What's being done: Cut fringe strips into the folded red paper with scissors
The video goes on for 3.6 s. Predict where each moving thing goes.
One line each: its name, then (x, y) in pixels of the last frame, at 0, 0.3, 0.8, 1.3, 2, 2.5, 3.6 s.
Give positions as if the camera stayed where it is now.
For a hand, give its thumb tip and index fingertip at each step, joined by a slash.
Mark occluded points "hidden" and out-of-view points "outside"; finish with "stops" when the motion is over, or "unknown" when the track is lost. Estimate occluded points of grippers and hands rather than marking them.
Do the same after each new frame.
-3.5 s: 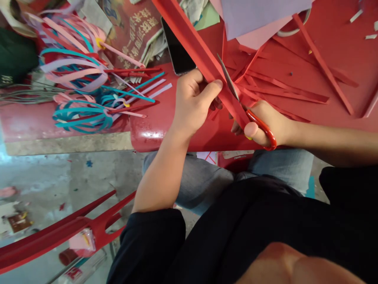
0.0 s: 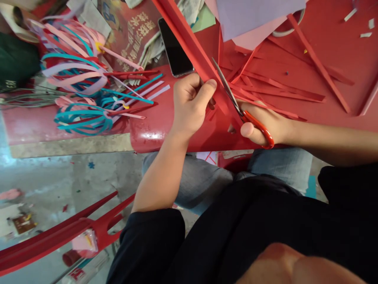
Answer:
folded red paper: (200, 59) (202, 62) (195, 58) (200, 66) (211, 75) (208, 79) (219, 87)
left hand: (217, 75)/(203, 100) (218, 79)/(208, 99) (205, 76)/(205, 96) (206, 85)/(205, 96) (223, 80)/(209, 104) (191, 62)/(190, 85) (215, 81)/(206, 97)
right hand: (241, 135)/(232, 126) (237, 124)/(247, 126) (230, 127)/(251, 123) unknown

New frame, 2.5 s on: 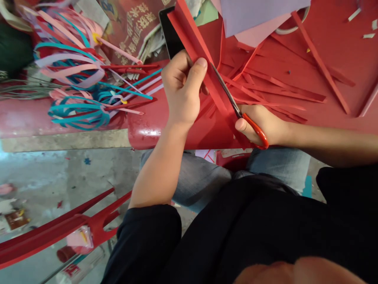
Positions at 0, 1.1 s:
folded red paper: (210, 75) (220, 84)
left hand: (193, 56)/(191, 81) (217, 76)/(207, 94)
right hand: (235, 129)/(241, 127) (237, 121)/(237, 129)

